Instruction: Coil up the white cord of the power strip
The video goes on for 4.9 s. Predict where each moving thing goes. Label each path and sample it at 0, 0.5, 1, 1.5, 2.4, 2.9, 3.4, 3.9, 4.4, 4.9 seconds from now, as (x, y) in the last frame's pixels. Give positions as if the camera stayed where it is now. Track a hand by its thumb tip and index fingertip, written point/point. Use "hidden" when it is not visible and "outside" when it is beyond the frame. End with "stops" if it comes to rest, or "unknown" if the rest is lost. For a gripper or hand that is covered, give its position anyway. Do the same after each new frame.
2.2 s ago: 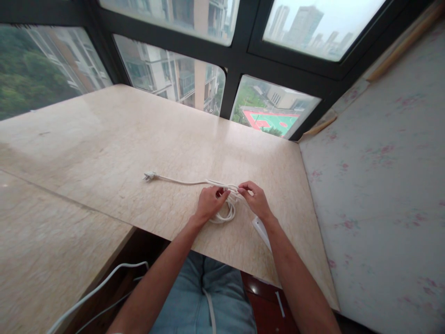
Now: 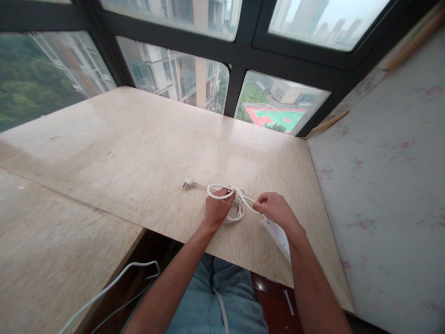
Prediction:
white power cord with plug: (236, 199) (238, 198) (235, 198) (234, 197) (235, 201) (234, 199) (231, 197) (228, 194) stops
left hand: (233, 192)/(233, 192) (233, 194)/(235, 191) (231, 192)/(232, 191) (231, 192)/(233, 191) (235, 192)/(235, 191) (231, 188)/(229, 187) (230, 186)/(225, 184) (220, 184)/(220, 178) (223, 182)/(226, 184) (221, 182)/(218, 181)
right hand: (256, 206)/(257, 210) (287, 211)/(287, 211) (279, 215)/(282, 212) (246, 194)/(241, 196) (272, 212)/(270, 214) (320, 208)/(319, 212) (329, 171)/(337, 171) (256, 162)/(261, 162) (240, 174)/(240, 173) (231, 192)/(232, 193)

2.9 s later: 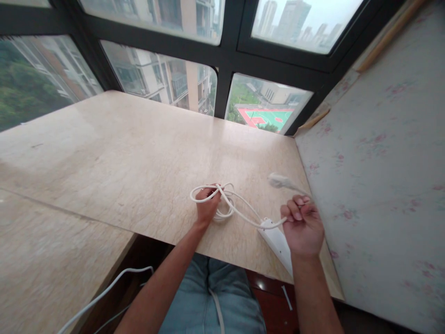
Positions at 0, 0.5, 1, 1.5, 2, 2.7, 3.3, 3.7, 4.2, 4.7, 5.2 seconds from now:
white power cord with plug: (225, 199) (222, 197) (219, 194) (220, 193) (218, 195) (219, 197) (217, 210) (220, 200) (218, 196) (221, 198) (223, 202)
left hand: (222, 188)/(221, 187) (221, 186)/(216, 184) (210, 185)/(211, 178) (214, 182)/(217, 184) (211, 183)/(209, 182) (209, 184)/(208, 179) (212, 181)/(213, 186) (203, 178)/(204, 181) (194, 186)/(197, 178) (205, 188)/(210, 180) (217, 204)/(215, 194)
right hand: (303, 202)/(303, 206) (312, 167)/(319, 166) (246, 162)/(251, 161) (231, 174)/(231, 173) (222, 192)/(223, 193) (226, 194)/(226, 195) (215, 205)/(214, 204) (228, 184)/(233, 189) (247, 163)/(247, 167) (246, 165)/(252, 183) (234, 200)/(235, 197)

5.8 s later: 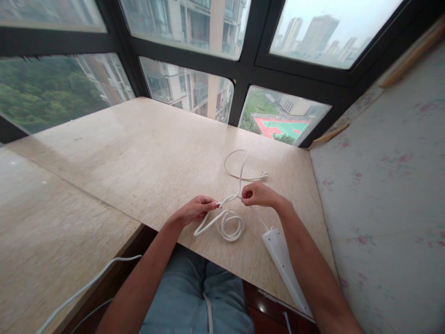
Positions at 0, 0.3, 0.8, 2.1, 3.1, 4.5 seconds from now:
left hand: (220, 207)/(221, 212) (216, 200)/(217, 205) (217, 198)/(217, 203) (232, 197)/(231, 193) (232, 198)/(231, 197) (231, 197)/(231, 197)
right hand: (244, 202)/(245, 203) (248, 200)/(248, 200) (245, 200)/(241, 199) (245, 200)/(242, 200) (238, 164)/(243, 159) (260, 218)/(264, 215)

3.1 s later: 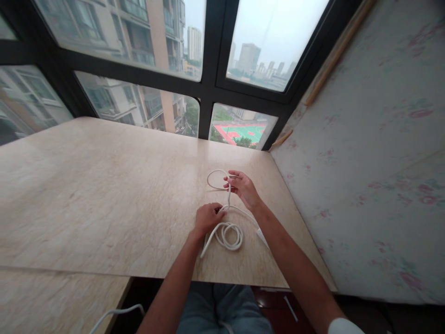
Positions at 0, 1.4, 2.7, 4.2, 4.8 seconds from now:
white power cord with plug: (227, 215) (232, 223) (230, 225) (234, 236) (232, 240)
left hand: (224, 211)/(223, 210) (224, 211)/(223, 210) (224, 210)/(223, 210) (230, 214)/(233, 213) (229, 219)/(236, 211)
right hand: (228, 180)/(229, 173) (259, 224)/(260, 219) (230, 207)/(228, 195) (270, 274)/(259, 255) (243, 263)/(237, 247)

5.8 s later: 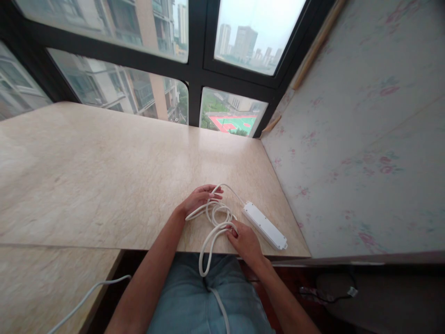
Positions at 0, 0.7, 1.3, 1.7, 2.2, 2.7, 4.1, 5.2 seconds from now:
white power cord with plug: (220, 217) (225, 219) (223, 220) (223, 222) (224, 226) (228, 221) (201, 174) hidden
left hand: (214, 196)/(220, 189) (211, 191)/(214, 183) (202, 201)/(201, 196) (203, 214)/(202, 213) (196, 211)/(199, 212) (192, 212)/(203, 207) (162, 188)/(167, 180) (190, 194)/(187, 189)
right hand: (228, 231)/(225, 230) (256, 216)/(253, 227) (247, 230)/(246, 223) (239, 229)/(237, 221) (241, 229)/(237, 234) (249, 226)/(244, 229) (257, 167)/(258, 164) unknown

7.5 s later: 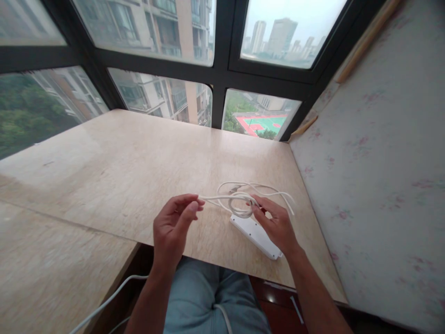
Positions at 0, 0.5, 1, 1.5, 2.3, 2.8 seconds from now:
white power cord with plug: (240, 201) (223, 206) (161, 191) (159, 197) (198, 212) (197, 207)
white power strip: (256, 236) (256, 236) (251, 230) (301, 249) (308, 208) (286, 228)
left hand: (196, 204)/(195, 198) (217, 199)/(218, 199) (139, 186)/(145, 185) (150, 196)/(146, 195) (185, 208)/(191, 206) (179, 206)/(190, 200)
right hand: (253, 207)/(247, 197) (243, 220)/(244, 197) (252, 236)/(249, 217) (298, 252)/(286, 227) (327, 198)/(310, 181) (295, 216)/(280, 210)

